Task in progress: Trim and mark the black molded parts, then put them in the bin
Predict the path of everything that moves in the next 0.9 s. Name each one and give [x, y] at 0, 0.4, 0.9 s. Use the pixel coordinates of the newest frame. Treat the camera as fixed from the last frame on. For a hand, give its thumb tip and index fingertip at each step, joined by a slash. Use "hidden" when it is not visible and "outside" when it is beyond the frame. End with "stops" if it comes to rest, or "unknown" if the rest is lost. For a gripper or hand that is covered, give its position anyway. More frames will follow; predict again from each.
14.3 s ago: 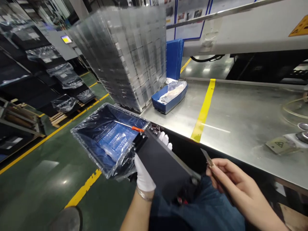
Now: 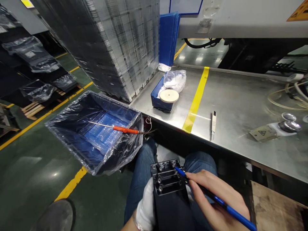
blue marker pen: [216, 199] [203, 198] [186, 188]
right hand: [193, 183]/[185, 179] [181, 183]/[174, 181] [171, 178]/[164, 177]

